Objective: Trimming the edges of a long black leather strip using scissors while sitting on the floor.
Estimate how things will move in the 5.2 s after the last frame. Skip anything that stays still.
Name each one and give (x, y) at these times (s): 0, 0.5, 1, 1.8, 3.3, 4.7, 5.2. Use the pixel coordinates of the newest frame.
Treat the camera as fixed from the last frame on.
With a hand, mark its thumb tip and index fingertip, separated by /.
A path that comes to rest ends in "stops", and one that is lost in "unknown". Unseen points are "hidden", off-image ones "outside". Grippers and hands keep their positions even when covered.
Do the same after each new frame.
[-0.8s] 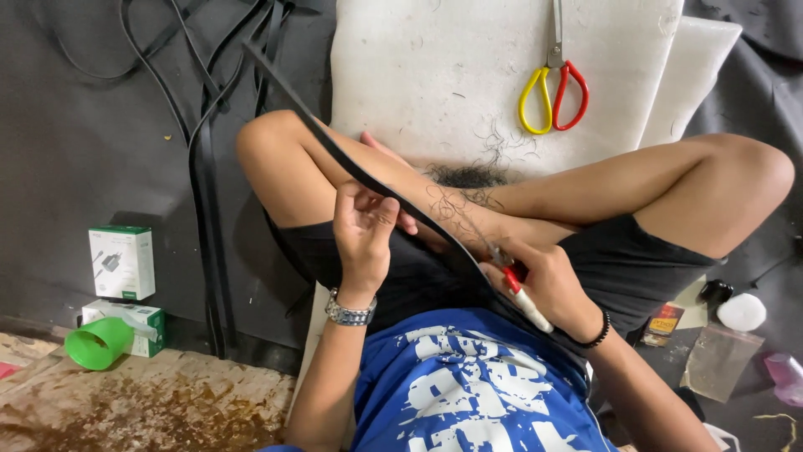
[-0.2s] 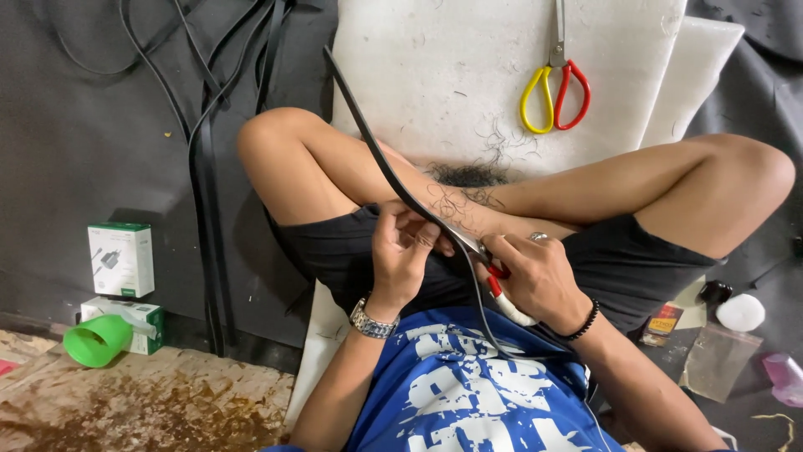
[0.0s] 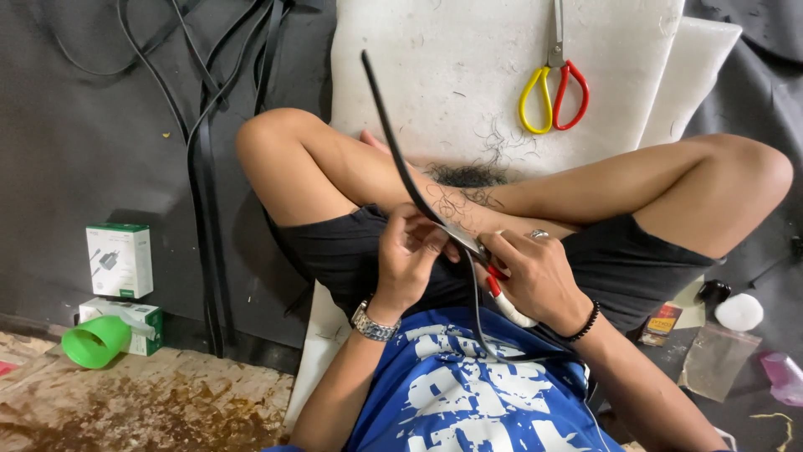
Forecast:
long black leather strip: (473, 279) (470, 298) (474, 313) (467, 319) (459, 330) (437, 344) (435, 351)
scissors with red and white handles: (487, 270) (492, 268) (489, 285) (487, 288) (482, 264) (500, 242) (478, 266)
left hand: (447, 229)/(439, 215) (458, 237)/(449, 227) (425, 209)/(424, 193) (414, 198)/(416, 189) (423, 219)/(422, 213) (430, 215)/(431, 209) (410, 208)/(412, 205)
right hand: (475, 263)/(487, 252) (484, 260)/(493, 254) (463, 277)/(474, 275) (461, 283)/(468, 280) (475, 254)/(482, 246) (470, 233)/(476, 245) (465, 262)/(473, 249)

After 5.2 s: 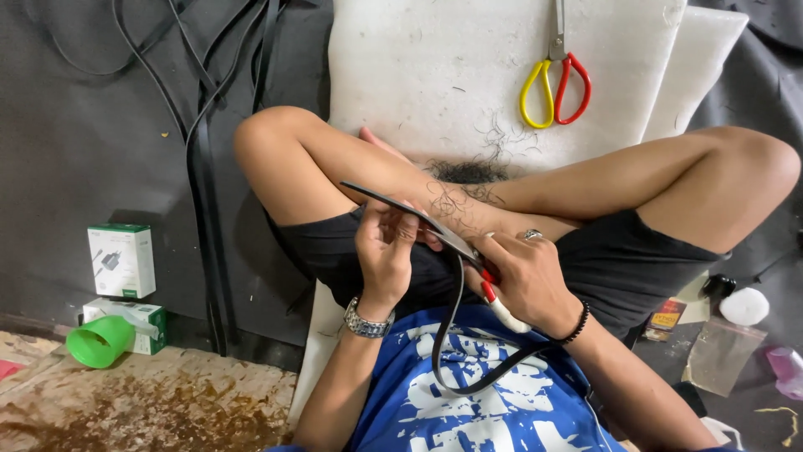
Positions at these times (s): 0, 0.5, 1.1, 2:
long black leather strip: (437, 354) (436, 359) (427, 370) (417, 374)
scissors with red and white handles: (479, 269) (484, 268) (490, 265) (498, 261)
left hand: (410, 211)/(413, 208) (426, 220)/(427, 216) (445, 231)/(444, 227) (417, 209)/(422, 206)

